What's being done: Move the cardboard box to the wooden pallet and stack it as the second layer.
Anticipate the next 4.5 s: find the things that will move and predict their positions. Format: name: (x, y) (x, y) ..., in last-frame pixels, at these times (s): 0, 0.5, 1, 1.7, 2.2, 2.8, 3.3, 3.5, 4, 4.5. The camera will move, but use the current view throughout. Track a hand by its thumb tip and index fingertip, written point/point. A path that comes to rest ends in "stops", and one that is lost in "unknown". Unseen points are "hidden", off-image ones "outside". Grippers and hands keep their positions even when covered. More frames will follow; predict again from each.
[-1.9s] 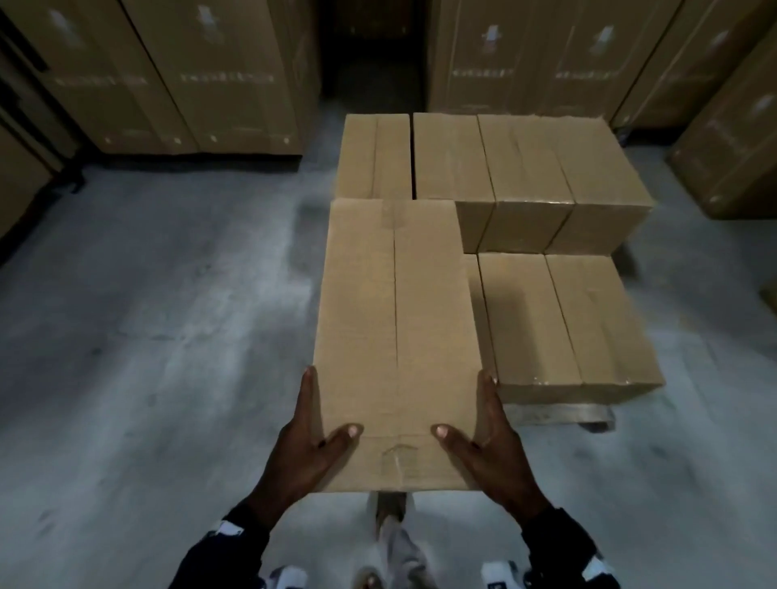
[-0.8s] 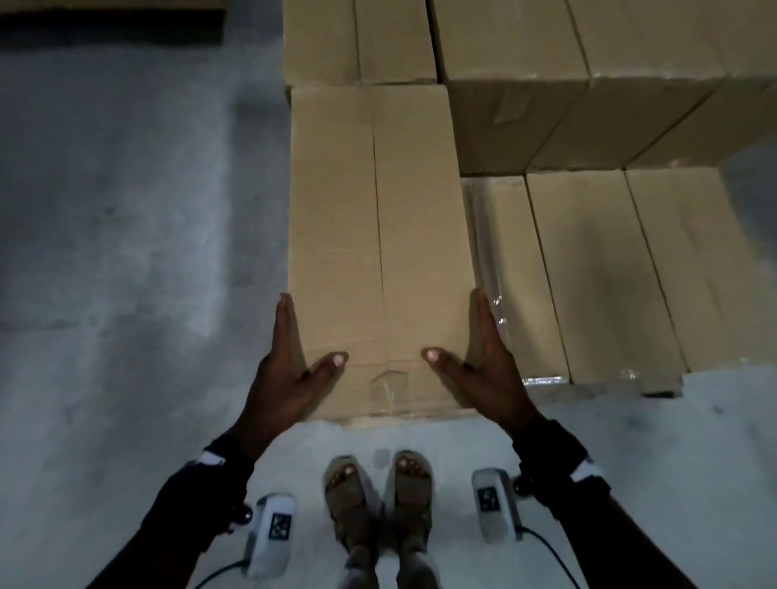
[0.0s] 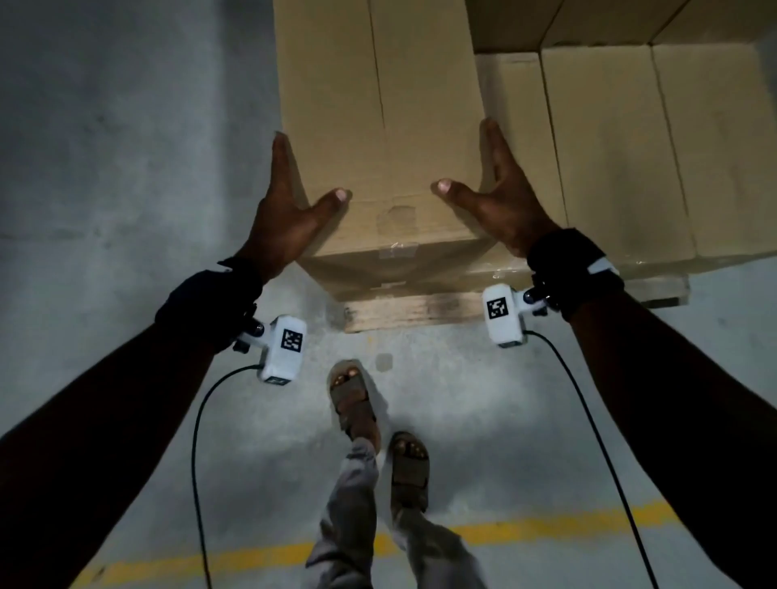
left hand: (343, 190)/(274, 140) (336, 186)/(267, 136) (332, 180)/(265, 128) (338, 183)/(268, 131) (339, 187)/(269, 132) outside/(384, 382) unknown
right hand: (441, 182)/(492, 123) (431, 183)/(481, 125) (428, 177)/(481, 122) (432, 180)/(484, 126) (432, 190)/(489, 136) (711, 535)/outside unknown

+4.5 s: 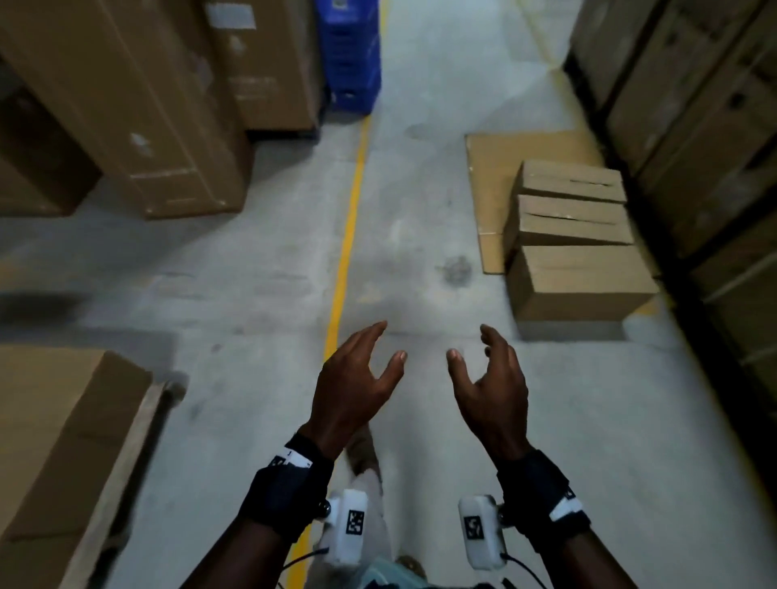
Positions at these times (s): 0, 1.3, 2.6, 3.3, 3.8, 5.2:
brown cardboard box with clear tape: (583, 277) (583, 277) (582, 280) (639, 215) (672, 121) (419, 109)
left hand: (402, 354)/(388, 326) (585, 123)/(589, 117) (547, 255)/(554, 244) (588, 184)/(601, 170) (615, 96)/(622, 74) (430, 138)/(387, 126)
right hand: (456, 352)/(482, 327) (606, 142)/(636, 148) (554, 279)/(570, 297) (602, 206)/(632, 226) (648, 117)/(693, 126) (478, 121)/(483, 97)

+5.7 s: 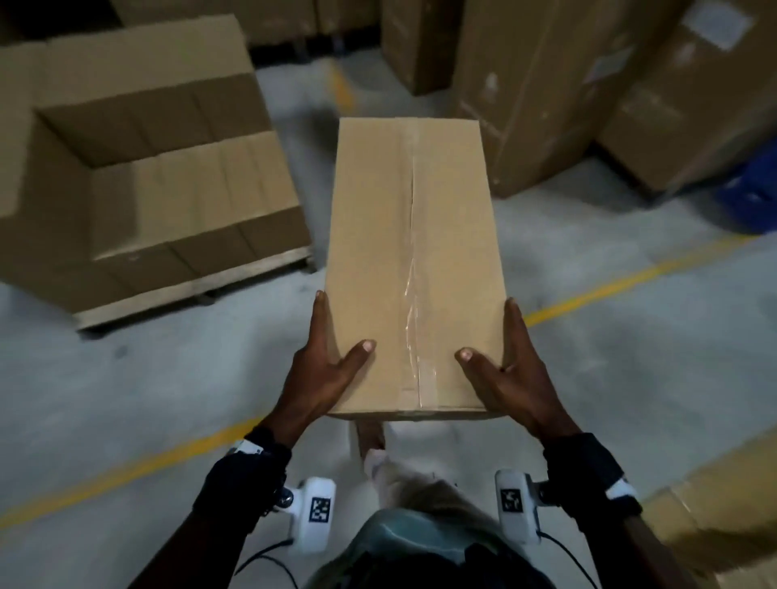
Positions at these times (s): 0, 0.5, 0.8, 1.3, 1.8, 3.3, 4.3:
brown cardboard box with clear tape: (413, 257) (196, 188) (98, 174) outside outside (56, 146) (50, 143)
left hand: (367, 338)/(314, 290) (172, 270)/(99, 245) (77, 250)/(5, 232) outside outside (44, 179)/(22, 179) (31, 220)/(21, 199)
right hand: (465, 351)/(514, 299) (274, 252)/(305, 200) (176, 228)/(210, 179) (33, 193)/(81, 154) (13, 149)/(60, 121) (81, 175)/(109, 154) (75, 195)/(108, 168)

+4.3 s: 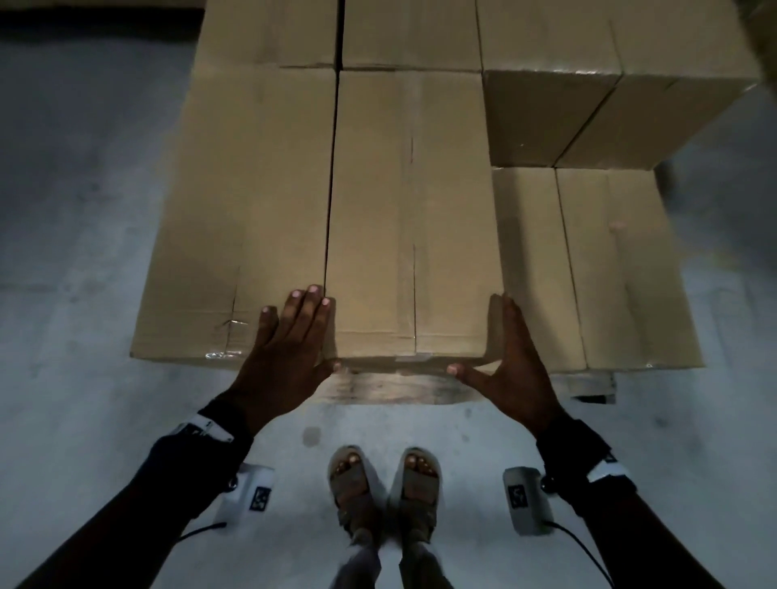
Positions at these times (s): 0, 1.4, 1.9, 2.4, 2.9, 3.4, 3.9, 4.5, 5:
brown cardboard box with clear tape: (413, 209) (396, 205) (396, 205) hidden hidden hidden hidden hidden hidden

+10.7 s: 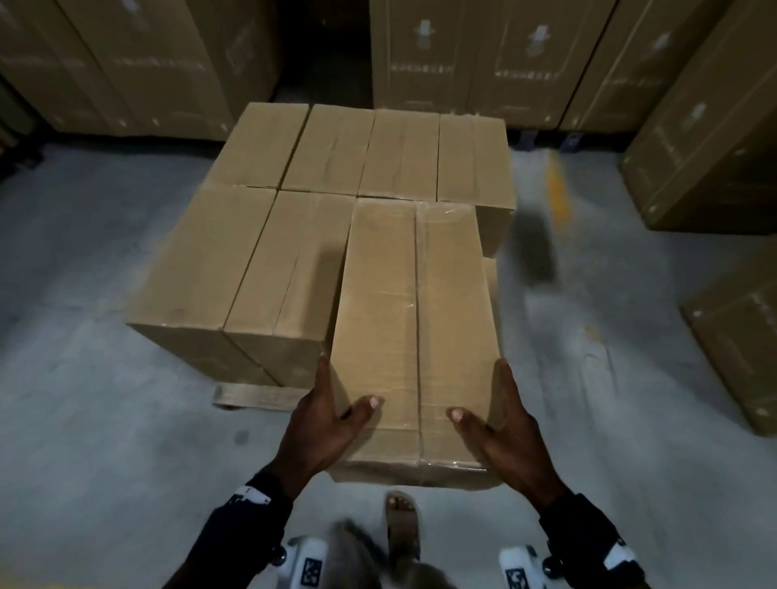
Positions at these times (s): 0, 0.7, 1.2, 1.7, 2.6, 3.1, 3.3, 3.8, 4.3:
brown cardboard box with shiny taped edges: (416, 328) (388, 281) (390, 276) (389, 274) (386, 271) (386, 272) (386, 272) (386, 272) hidden
left hand: (375, 396)/(324, 347) (362, 322)/(332, 297) (364, 314)/(337, 293) (360, 314)/(337, 295) (336, 347)/(330, 319) (350, 330)/(351, 315) (385, 345)/(388, 334) (585, 477)/(570, 454) outside
right hand: (456, 411)/(504, 358) (407, 332)/(438, 306) (409, 325)/(436, 299) (408, 324)/(436, 301) (399, 348)/(432, 317) (423, 344)/(444, 321) (451, 368)/(477, 349) (668, 554)/(703, 547) outside

